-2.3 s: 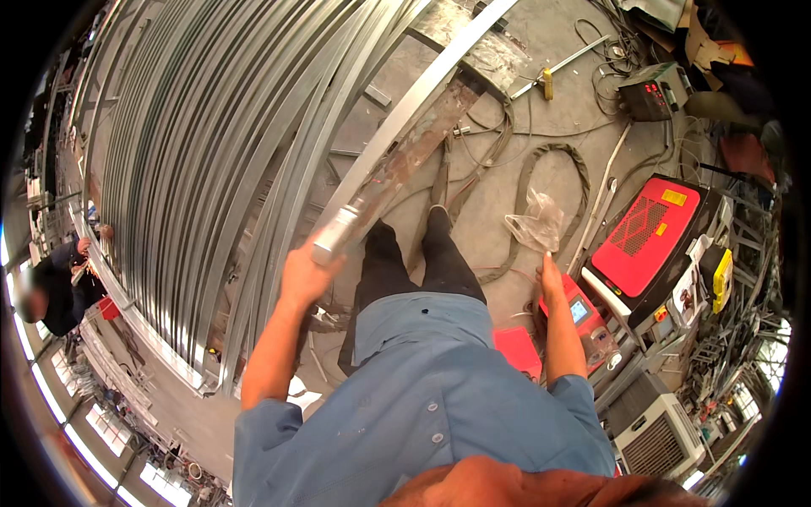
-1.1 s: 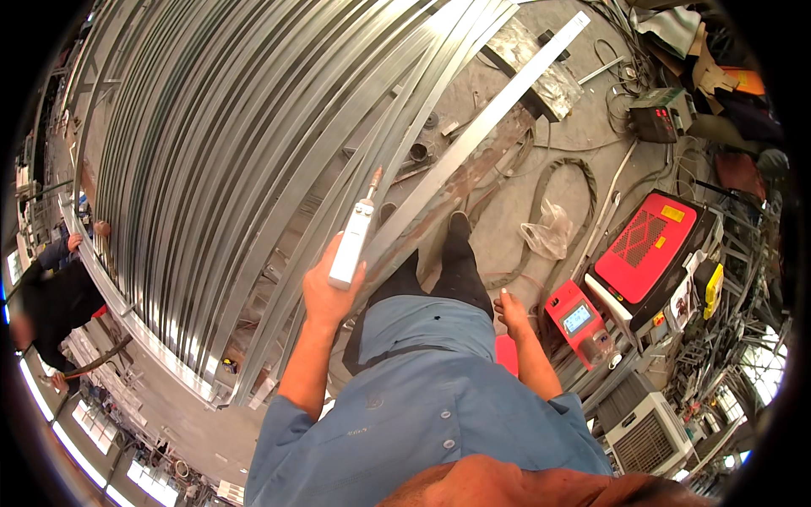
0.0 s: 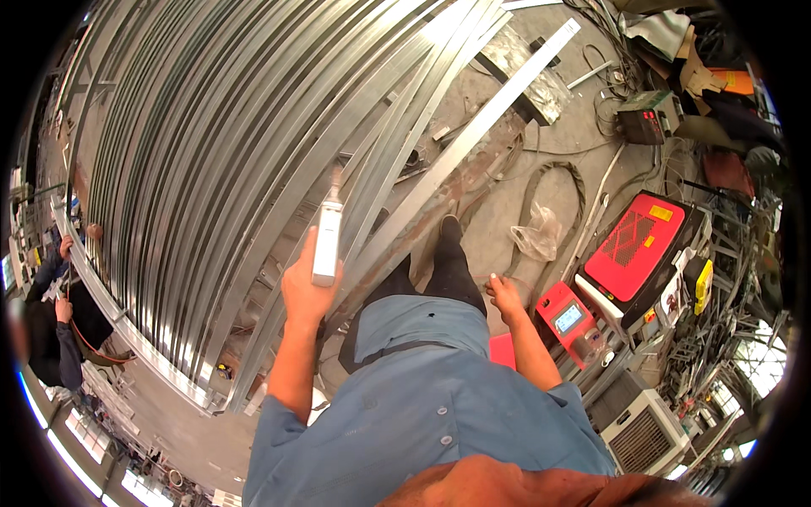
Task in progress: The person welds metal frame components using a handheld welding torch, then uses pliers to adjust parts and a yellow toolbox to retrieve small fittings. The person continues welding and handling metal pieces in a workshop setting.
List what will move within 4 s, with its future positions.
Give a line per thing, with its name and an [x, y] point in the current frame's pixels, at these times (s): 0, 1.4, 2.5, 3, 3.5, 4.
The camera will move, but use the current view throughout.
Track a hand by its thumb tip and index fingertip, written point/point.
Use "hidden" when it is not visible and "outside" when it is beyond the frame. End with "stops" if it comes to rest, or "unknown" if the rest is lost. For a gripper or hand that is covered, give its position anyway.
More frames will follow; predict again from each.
silver handheld welding torch: [328, 236] [357, 244] [317, 229] [344, 252] [349, 250] [353, 250]
left hand: [337, 263]/[313, 225] [361, 272]/[345, 234] [328, 258]/[307, 214] [347, 281]/[331, 233] [352, 277]/[336, 231] [354, 286]/[336, 243]
right hand: [490, 276]/[488, 280] [482, 282]/[481, 284] [348, 283]/[368, 244] [337, 325]/[333, 294] [329, 326]/[326, 317] [335, 324]/[330, 312]

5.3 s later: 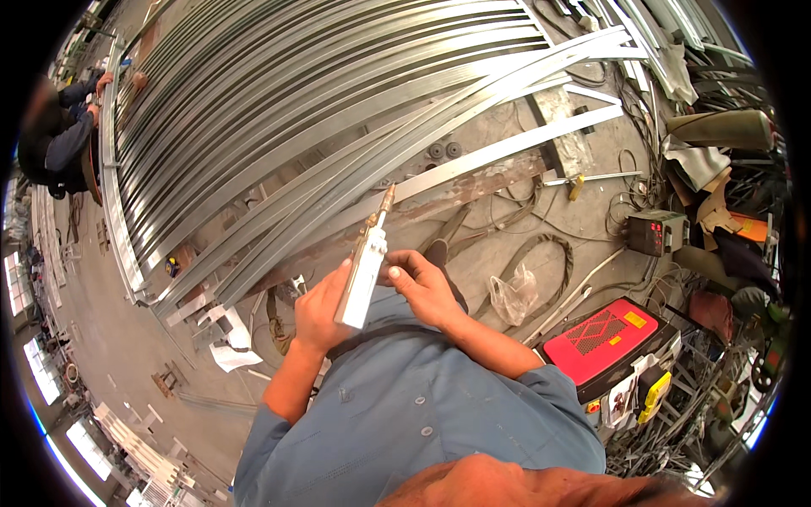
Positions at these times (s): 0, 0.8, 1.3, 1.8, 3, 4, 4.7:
silver handheld welding torch: [365, 269] [333, 293] [427, 365] [517, 419] [652, 365] [684, 373] [699, 362]
left hand: [364, 295]/[346, 259] [325, 308]/[320, 277] [399, 370]/[417, 343] [488, 418]/[518, 405] [639, 365]/[654, 358] [679, 370]/[683, 372] [696, 355]/[697, 361]
right hand: [390, 270]/[387, 261] [348, 280]/[365, 274] [456, 374]/[472, 367] [534, 431]/[537, 427] [653, 380]/[650, 382] [682, 384]/[679, 388] [697, 372]/[695, 377]

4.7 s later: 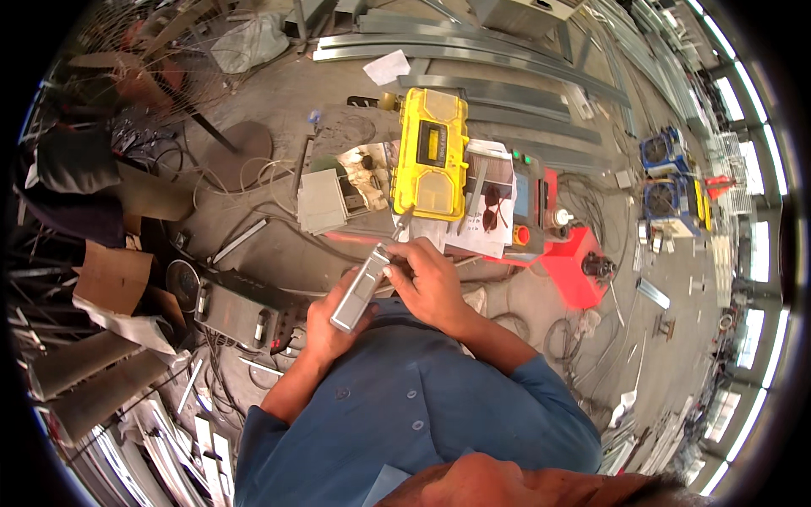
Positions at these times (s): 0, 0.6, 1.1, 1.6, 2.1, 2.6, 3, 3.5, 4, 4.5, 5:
silver handheld welding torch: [364, 283] [399, 260] [410, 265] [413, 268] [387, 270] [351, 236] [339, 239] [324, 269] [376, 257] [406, 263] [411, 268]
left hand: [375, 312]/[356, 270] [404, 285]/[387, 250] [420, 290]/[398, 258] [419, 292]/[399, 261] [392, 310]/[373, 277] [322, 268]/[342, 227] [283, 277]/[318, 255] [314, 300]/[323, 262] [392, 289]/[364, 261] [417, 288]/[397, 261] [422, 287]/[402, 259]
right hand: [389, 271]/[394, 251] [411, 273]/[422, 234] [426, 279]/[428, 236] [427, 280]/[428, 237] [437, 227]/[415, 213] [394, 219]/[379, 210] [391, 224]/[388, 210] [443, 229]/[441, 227] [449, 226]/[459, 229] [460, 230]/[456, 229] [479, 233]/[472, 225]

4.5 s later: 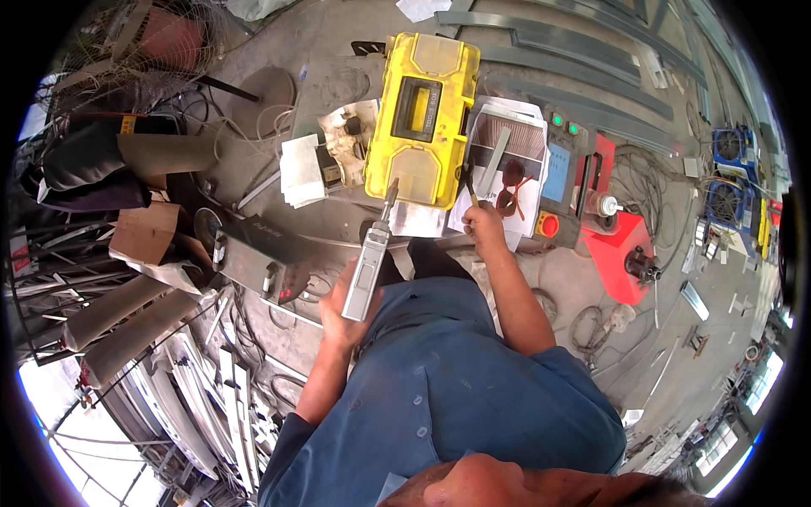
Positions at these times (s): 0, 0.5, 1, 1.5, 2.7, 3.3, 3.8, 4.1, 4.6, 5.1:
silver handheld welding torch: [369, 264] [372, 270] [373, 282] [320, 272] [246, 251] [318, 327] [306, 332] [299, 335] [289, 344] [299, 337]
metal pliers: [466, 185] [481, 188] [309, 258] hidden [277, 382] [198, 349] [203, 319] [220, 308] [222, 317] [238, 301]
left hand: [379, 292]/[356, 262] [385, 293]/[360, 261] [376, 301]/[337, 281] [341, 329]/[300, 299] [308, 371]/[306, 360] [231, 393]/[233, 353] [199, 373]/[215, 341] [211, 357]/[217, 342] [195, 350]/[185, 340] [206, 343]/[200, 331]
right hand: [468, 212]/[465, 208] [482, 225]/[479, 212] [365, 299]/[347, 283] [347, 329]/[313, 293] [264, 290]/[249, 279] [325, 336]/[314, 326] [326, 341]/[305, 311] [323, 345]/[305, 312] [320, 346]/[300, 319] [325, 348]/[303, 311]

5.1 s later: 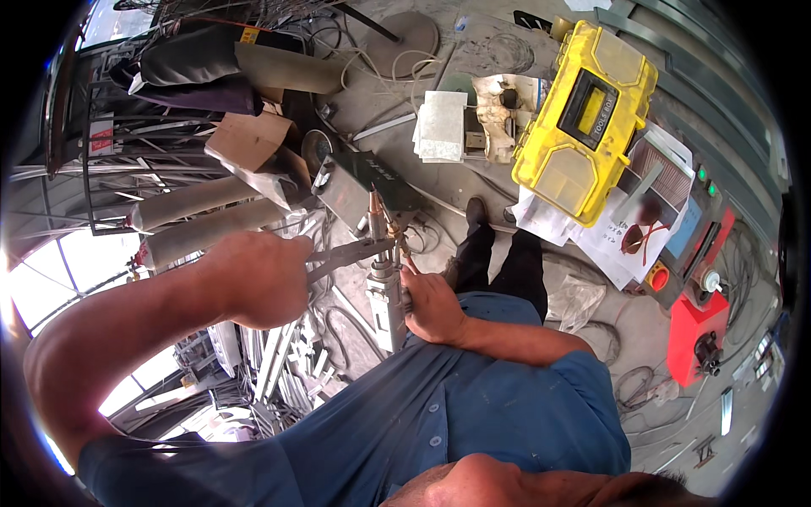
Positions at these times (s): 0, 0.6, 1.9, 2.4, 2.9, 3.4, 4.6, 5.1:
silver handheld welding torch: [385, 297] [387, 302] [420, 277] [486, 242] [497, 259] [489, 264] [449, 284] [429, 285]
metal pliers: [345, 256] [345, 263] [374, 230] [399, 217] [422, 290] [422, 299] [384, 179] [438, 221]
left hand: [287, 285]/[284, 267] [284, 289]/[288, 272] [299, 238]/[303, 220] [407, 259]/[419, 245] [420, 309]/[432, 315] [421, 324]/[433, 323] [381, 268]/[411, 231] [367, 232]/[381, 227]
right hand: [407, 315]/[401, 273] [406, 321]/[401, 278] [418, 293]/[421, 263] [458, 259]/[470, 225] [442, 295]/[469, 261] [446, 304]/[459, 275] [426, 320]/[456, 266] [417, 321]/[442, 277]

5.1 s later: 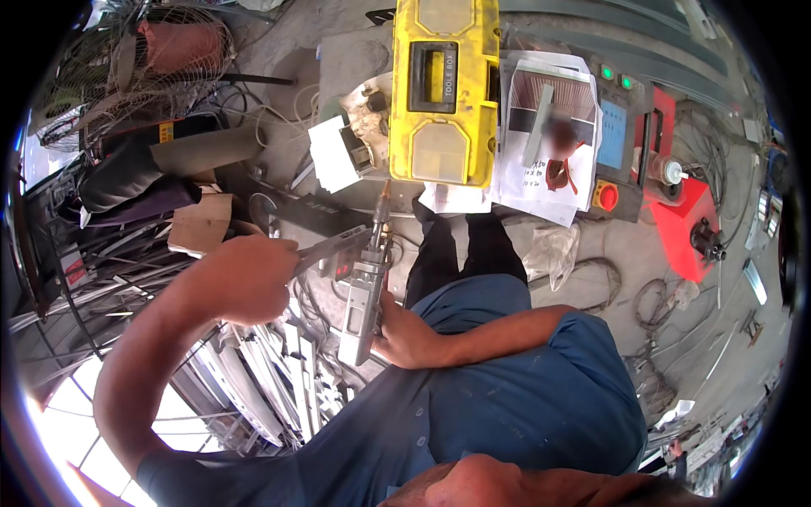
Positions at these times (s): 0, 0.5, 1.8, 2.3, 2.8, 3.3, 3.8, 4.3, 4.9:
silver handheld welding torch: [362, 302] [354, 302] [374, 284] [373, 285] [371, 281] [374, 288] [372, 287] [379, 270] [379, 266]
metal pliers: [324, 250] [358, 233] [384, 201] [381, 200] [382, 195] [379, 202] [379, 199] [331, 180] [359, 280]
left hand: [267, 284]/[282, 274] [293, 246]/[289, 244] [339, 191]/[326, 191] [333, 180]/[323, 185] [329, 190]/[311, 191] [332, 192]/[320, 190] [331, 186]/[322, 190] [306, 221]/[298, 223] [370, 299]/[393, 299]
right hand: [365, 337]/[371, 290] [360, 336]/[366, 291] [371, 320]/[380, 280] [371, 321]/[376, 284] [370, 321]/[375, 281] [373, 324]/[375, 288] [372, 324]/[375, 290] [375, 310]/[375, 264] [367, 309]/[363, 284]

